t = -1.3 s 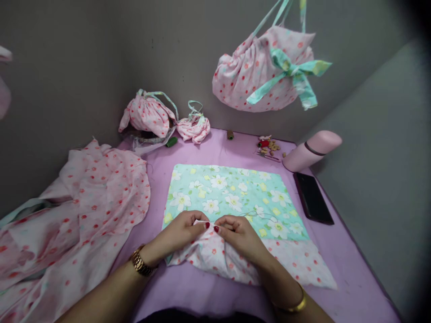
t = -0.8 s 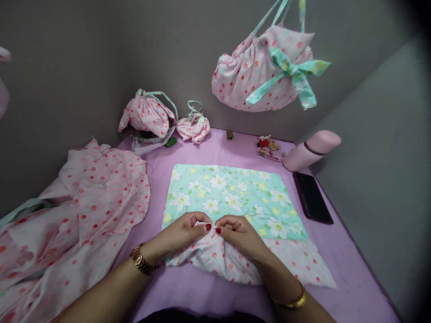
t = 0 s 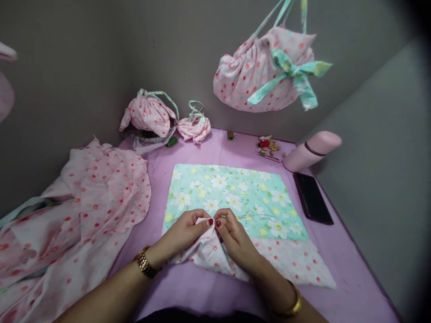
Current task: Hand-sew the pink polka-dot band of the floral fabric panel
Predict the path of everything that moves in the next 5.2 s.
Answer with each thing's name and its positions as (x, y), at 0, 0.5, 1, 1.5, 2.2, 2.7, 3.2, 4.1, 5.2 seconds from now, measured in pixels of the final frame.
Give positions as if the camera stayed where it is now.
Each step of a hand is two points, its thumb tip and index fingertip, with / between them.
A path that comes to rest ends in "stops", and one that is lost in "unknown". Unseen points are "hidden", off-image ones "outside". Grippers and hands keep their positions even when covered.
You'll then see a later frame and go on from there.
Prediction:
sewing needle with dark thread: (215, 220) (219, 222) (327, 207) (219, 219) (223, 215) (212, 222) stops
right hand: (216, 222)/(214, 221) (226, 223)/(220, 226) (329, 206)/(340, 210) (226, 216)/(224, 212) (225, 216)/(223, 221) (218, 225)/(212, 229) (217, 228)/(209, 229) (216, 229)/(214, 232) (216, 227)/(215, 230)

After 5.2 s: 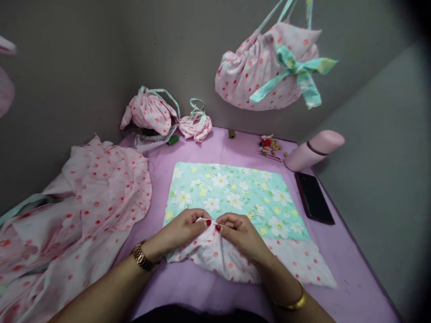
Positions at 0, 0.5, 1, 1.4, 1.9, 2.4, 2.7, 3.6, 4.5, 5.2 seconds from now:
sewing needle with dark thread: (214, 223) (215, 223) (214, 220) (215, 222) (217, 221) (218, 221) (253, 202) (239, 203) (218, 221) (215, 220)
right hand: (216, 226)/(215, 229) (216, 226)/(215, 229) (216, 224)/(216, 229) (215, 226)/(216, 230) (219, 223)/(218, 220) (222, 224)/(215, 228) (255, 199)/(257, 202) (243, 204)/(242, 201) (220, 219)/(221, 226) (220, 222)/(217, 229)

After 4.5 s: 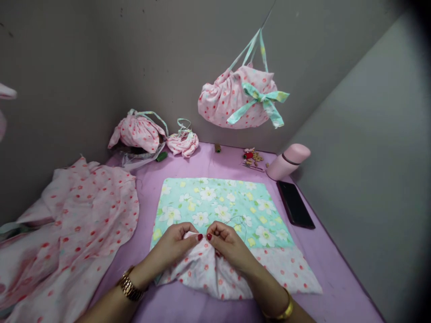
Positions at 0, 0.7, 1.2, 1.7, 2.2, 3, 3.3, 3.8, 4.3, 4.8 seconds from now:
sewing needle with dark thread: (205, 235) (203, 235) (201, 236) (202, 237) (201, 237) (202, 237) (202, 236) (202, 236) (210, 238) (300, 208)
right hand: (206, 234)/(209, 240) (208, 236)/(205, 245) (207, 238)/(201, 243) (206, 241)/(201, 245) (206, 241)/(203, 247) (205, 239)/(204, 245) (205, 238)/(204, 244) (203, 238)/(201, 238) (215, 235)/(211, 238) (297, 205)/(300, 209)

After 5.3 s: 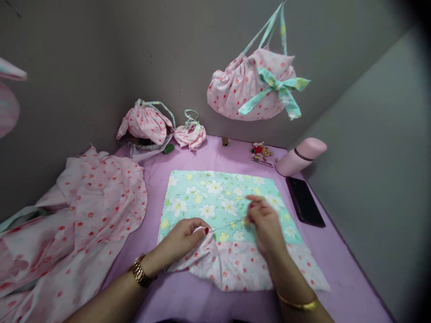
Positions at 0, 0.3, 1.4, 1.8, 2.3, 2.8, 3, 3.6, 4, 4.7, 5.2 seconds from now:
mint floral fabric panel with pink polka-dot band: (231, 224) (231, 219) (231, 218) (231, 219) (231, 219) (230, 218) (231, 218) (231, 218) (233, 216) (228, 226) (232, 219)
sewing needle with dark thread: (250, 205) (214, 230) (213, 229) (215, 232) (213, 230) (213, 230) (212, 230) (212, 230) (215, 220) (231, 239) (202, 221)
left hand: (208, 230)/(211, 235) (206, 228)/(210, 226) (199, 217)/(195, 221) (209, 235)/(194, 230) (204, 222)/(201, 231) (204, 217)/(201, 227) (206, 221)/(203, 225) (207, 226)/(205, 234) (201, 218)/(197, 226) (189, 226)/(184, 234) (190, 227)/(190, 236)
right hand: (252, 207)/(251, 201) (209, 232)/(215, 240) (208, 231)/(218, 239) (207, 233)/(215, 241) (208, 231)/(217, 240) (208, 231)/(217, 240) (208, 231)/(216, 240) (208, 231)/(215, 239) (217, 221)/(217, 227) (230, 241)/(238, 249) (207, 222)/(205, 229)

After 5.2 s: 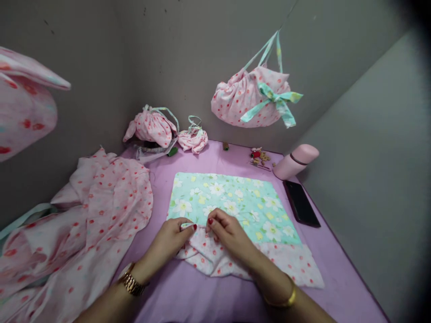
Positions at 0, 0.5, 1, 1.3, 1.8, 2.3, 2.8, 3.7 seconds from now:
sewing needle with dark thread: (209, 219) (200, 227) stops
right hand: (213, 220)/(211, 226) (205, 230)/(196, 230) (206, 231)/(197, 231) (205, 231)/(198, 229) (204, 230)/(197, 232) (204, 231)/(199, 234) (204, 231)/(200, 235) (204, 231)/(203, 235)

